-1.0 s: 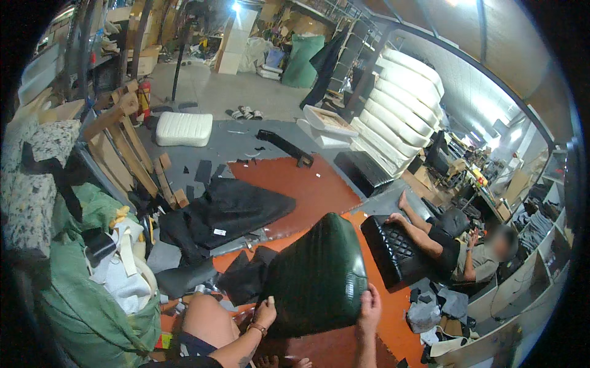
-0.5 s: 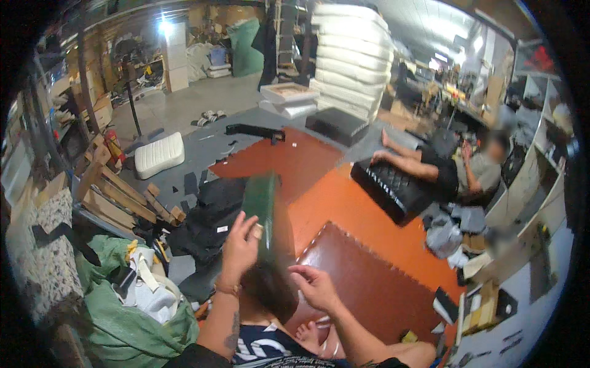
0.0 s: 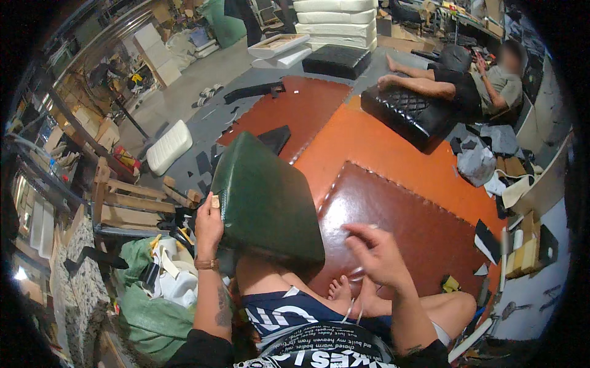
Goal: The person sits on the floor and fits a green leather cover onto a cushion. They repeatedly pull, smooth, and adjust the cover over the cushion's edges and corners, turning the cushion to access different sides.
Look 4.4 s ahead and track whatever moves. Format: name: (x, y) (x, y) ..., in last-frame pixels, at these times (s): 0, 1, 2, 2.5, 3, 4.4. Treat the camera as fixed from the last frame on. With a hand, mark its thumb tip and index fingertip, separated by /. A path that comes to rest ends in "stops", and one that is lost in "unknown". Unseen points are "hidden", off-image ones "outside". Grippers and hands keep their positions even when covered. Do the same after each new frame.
green leather cushion: (265, 204) (272, 192) (269, 192) (281, 178) (374, 216) (363, 209)
left hand: (214, 198)/(214, 193) (200, 210)/(214, 202) (194, 196)/(205, 192) (234, 196)/(238, 189) (289, 230)/(298, 239) (331, 231)/(322, 215)
right hand: (348, 238)/(344, 225) (220, 228)/(219, 185) (316, 234)/(336, 228) (358, 220)/(358, 220) (447, 238)/(430, 235) (404, 197)/(413, 186)

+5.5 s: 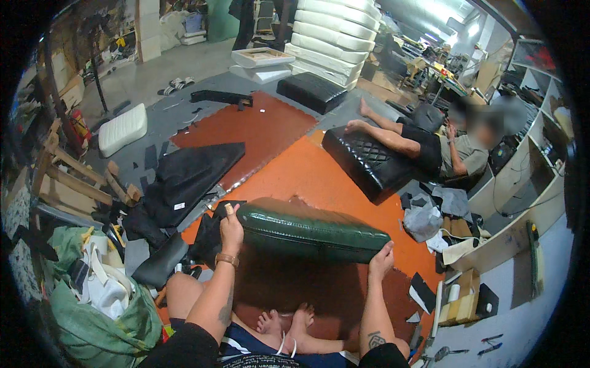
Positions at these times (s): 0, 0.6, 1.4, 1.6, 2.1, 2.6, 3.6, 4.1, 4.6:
green leather cushion: (312, 237) (318, 234) (359, 239) (372, 233) (362, 270) (364, 257) (352, 245) (368, 258) (363, 237)
left hand: (228, 203)/(238, 207) (231, 218)/(252, 209) (326, 258)/(342, 247) (339, 259)/(355, 250) (364, 310)/(390, 267) (356, 280)/(375, 225) (332, 260)/(348, 204) (368, 280)/(374, 225) (389, 231)/(391, 201)
right hand: (390, 241)/(383, 242) (398, 259)/(391, 258) (397, 270)/(414, 256) (348, 296)/(394, 254) (387, 333)/(402, 298) (447, 257)/(470, 235) (373, 228)/(390, 204) (399, 285)/(420, 262) (414, 254)/(421, 244)

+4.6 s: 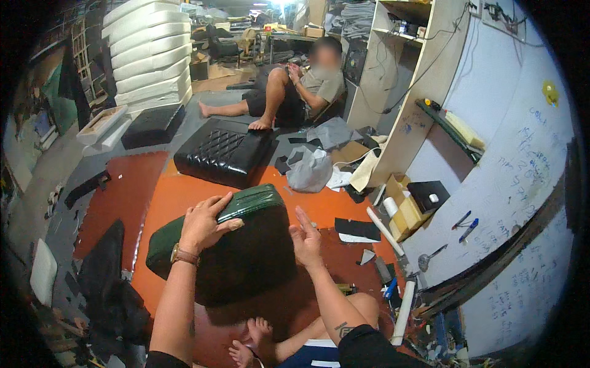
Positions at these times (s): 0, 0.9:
green leather cushion: (226, 247) (215, 260)
left hand: (244, 224)/(231, 194) (231, 263)/(205, 217)
right hand: (292, 224)/(298, 206) (322, 210)/(317, 206)

